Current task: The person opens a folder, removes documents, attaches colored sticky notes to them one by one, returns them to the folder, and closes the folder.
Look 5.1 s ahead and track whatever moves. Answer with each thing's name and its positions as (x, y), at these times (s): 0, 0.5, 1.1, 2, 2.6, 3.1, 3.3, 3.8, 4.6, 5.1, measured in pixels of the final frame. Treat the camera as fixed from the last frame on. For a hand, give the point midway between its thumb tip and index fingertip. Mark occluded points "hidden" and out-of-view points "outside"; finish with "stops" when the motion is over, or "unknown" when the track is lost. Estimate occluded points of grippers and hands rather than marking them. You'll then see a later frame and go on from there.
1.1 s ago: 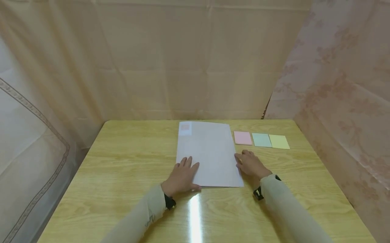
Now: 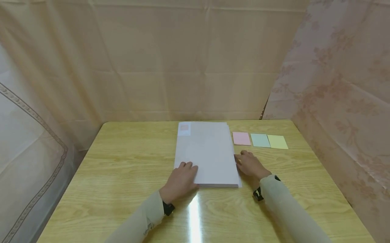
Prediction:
white folder with metal clip: (205, 153) (204, 150) (200, 146) (180, 152) (177, 152) (177, 153) stops
left hand: (197, 180) (194, 175) (188, 169) (168, 160) (127, 147) (113, 156) (117, 163) (143, 172) (164, 166) (177, 157)
right hand: (236, 159) (235, 158) (228, 159) (226, 162) stops

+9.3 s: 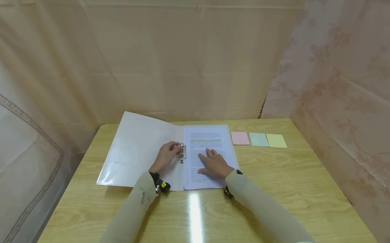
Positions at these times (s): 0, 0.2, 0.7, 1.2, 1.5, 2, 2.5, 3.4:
left hand: (181, 146) (182, 144) (182, 143) (184, 150) (183, 153) (183, 157) stops
right hand: (199, 163) (198, 163) (199, 163) (199, 163) (200, 161) (212, 153) (224, 151) (229, 148)

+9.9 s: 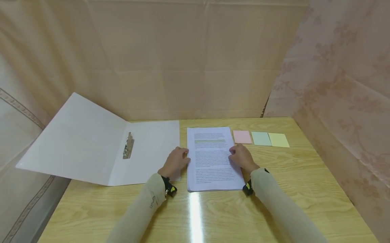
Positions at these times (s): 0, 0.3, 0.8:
right hand: (230, 154) (230, 152) (240, 138)

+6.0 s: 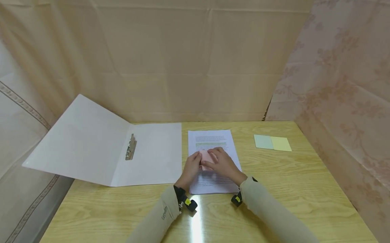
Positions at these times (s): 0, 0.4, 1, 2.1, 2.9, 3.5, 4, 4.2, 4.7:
pink sticky note pad: (207, 158) (205, 159) (204, 160) (206, 169) (185, 172) (167, 194) (161, 206) (159, 207) (158, 209)
single pink sticky note: hidden hidden hidden (207, 158) (222, 145) (218, 149) (216, 151) stops
left hand: (203, 152) (201, 150) (200, 151) (204, 160) (182, 167) (166, 186) (158, 198) stops
right hand: (206, 156) (204, 159) (204, 161) (210, 157) (224, 149) (221, 153) (218, 154) stops

